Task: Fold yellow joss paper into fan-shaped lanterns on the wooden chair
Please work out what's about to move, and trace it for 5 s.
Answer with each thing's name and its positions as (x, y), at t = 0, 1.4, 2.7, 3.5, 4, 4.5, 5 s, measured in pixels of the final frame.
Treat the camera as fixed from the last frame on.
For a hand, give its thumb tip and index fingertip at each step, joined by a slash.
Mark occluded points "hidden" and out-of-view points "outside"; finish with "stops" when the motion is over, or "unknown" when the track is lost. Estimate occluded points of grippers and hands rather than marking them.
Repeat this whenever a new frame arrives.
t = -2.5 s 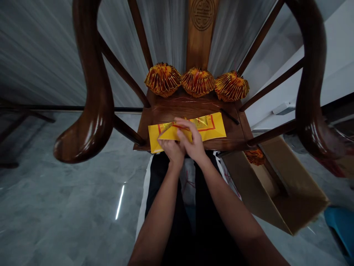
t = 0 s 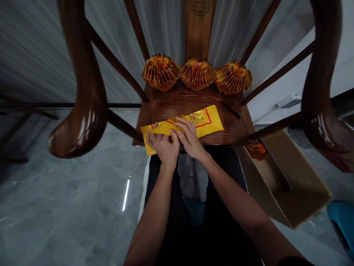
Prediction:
yellow joss paper stack with red and gold print: (182, 128) (195, 128) (193, 126) stops
left hand: (170, 133)/(173, 133) (178, 138)/(173, 127) (178, 127)/(180, 118) (187, 127)/(188, 114) stops
right hand: (173, 135)/(167, 127) (178, 127)/(178, 117) (180, 126)/(182, 113) (217, 117)/(223, 105) (215, 125)/(212, 126) (206, 134)/(215, 126) (216, 127)/(219, 125)

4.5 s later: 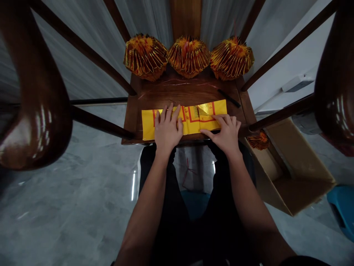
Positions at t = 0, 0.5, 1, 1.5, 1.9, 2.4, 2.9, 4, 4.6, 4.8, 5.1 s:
left hand: (180, 120)/(180, 105) (180, 120)/(180, 106) (180, 120)/(180, 106) (180, 120)/(180, 105) (180, 119)/(180, 105) (180, 120)/(180, 106) (181, 119)/(181, 105) (159, 129)/(166, 123) (176, 119)/(177, 109) (175, 121)/(174, 108) (176, 123)/(172, 109)
right hand: (202, 127)/(211, 118) (211, 119)/(216, 117) (225, 113)/(226, 100) (222, 114)/(222, 103) (218, 116)/(220, 114) (211, 122)/(209, 120) (219, 117)/(229, 108) (171, 119)/(167, 105) (172, 124)/(166, 111) (178, 120)/(173, 109) (211, 110)/(217, 97)

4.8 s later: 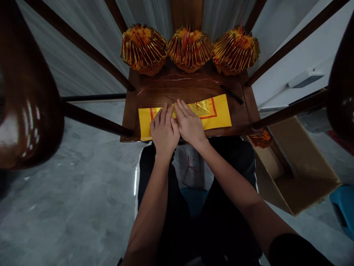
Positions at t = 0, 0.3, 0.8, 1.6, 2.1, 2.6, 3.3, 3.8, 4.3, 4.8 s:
left hand: (174, 118)/(174, 105) (175, 120)/(172, 105) (175, 120)/(172, 106) (176, 121)/(172, 106) (176, 121)/(172, 106) (176, 121)/(172, 106) (174, 123)/(169, 105) (163, 119)/(155, 109) (154, 132)/(157, 130) (180, 122)/(166, 109)
right hand: (177, 117)/(173, 105) (213, 107)/(219, 93) (212, 119)/(211, 106) (201, 124)/(211, 115) (216, 117)/(210, 112) (213, 120)/(214, 114) (184, 114)/(185, 101) (164, 128)/(157, 110) (172, 121)/(168, 105) (170, 123)/(168, 105)

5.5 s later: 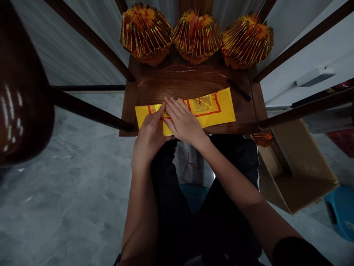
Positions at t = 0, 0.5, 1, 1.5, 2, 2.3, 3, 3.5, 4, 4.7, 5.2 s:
left hand: (174, 132)/(169, 104) (185, 123)/(185, 100) (156, 115)/(161, 116) (164, 134)/(160, 127) (154, 128)/(149, 132) (146, 129)/(148, 137) (153, 137)/(147, 124) (159, 135)/(162, 127) (160, 137)/(161, 132) (157, 128)/(159, 122) (178, 117)/(174, 101)
right hand: (164, 119)/(162, 103) (167, 121)/(159, 105) (166, 116)/(161, 104) (165, 116)/(160, 104) (165, 116)/(161, 103) (164, 117)/(159, 104) (162, 124)/(155, 113) (162, 127)/(152, 114) (171, 110)/(159, 106) (172, 123)/(156, 113) (183, 115)/(168, 110)

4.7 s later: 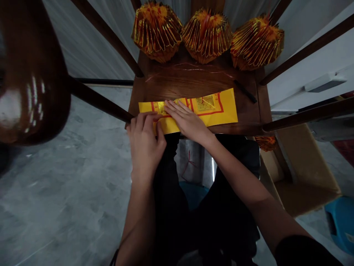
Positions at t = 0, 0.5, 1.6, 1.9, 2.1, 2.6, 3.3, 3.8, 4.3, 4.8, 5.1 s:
left hand: (162, 123)/(164, 118) (183, 114)/(181, 98) (191, 124)/(179, 98) unknown
right hand: (177, 120)/(161, 109) (188, 112)/(174, 107) (184, 118)/(175, 113) (174, 115)/(168, 105) (175, 114)/(169, 100) (174, 118)/(170, 103) (209, 107)/(217, 88) (218, 110)/(224, 104) (158, 131)/(149, 126) (169, 118)/(164, 101) (174, 116)/(164, 107)

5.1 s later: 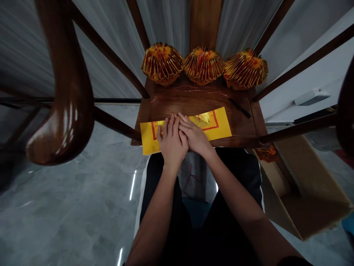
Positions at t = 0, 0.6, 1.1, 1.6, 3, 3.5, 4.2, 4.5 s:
right hand: (177, 131)/(168, 124) (203, 135)/(215, 115) (210, 135)/(212, 129) (208, 134)/(216, 114) (175, 140)/(177, 113) (174, 137)/(167, 125) (217, 129)/(224, 112) (211, 133)/(215, 134)

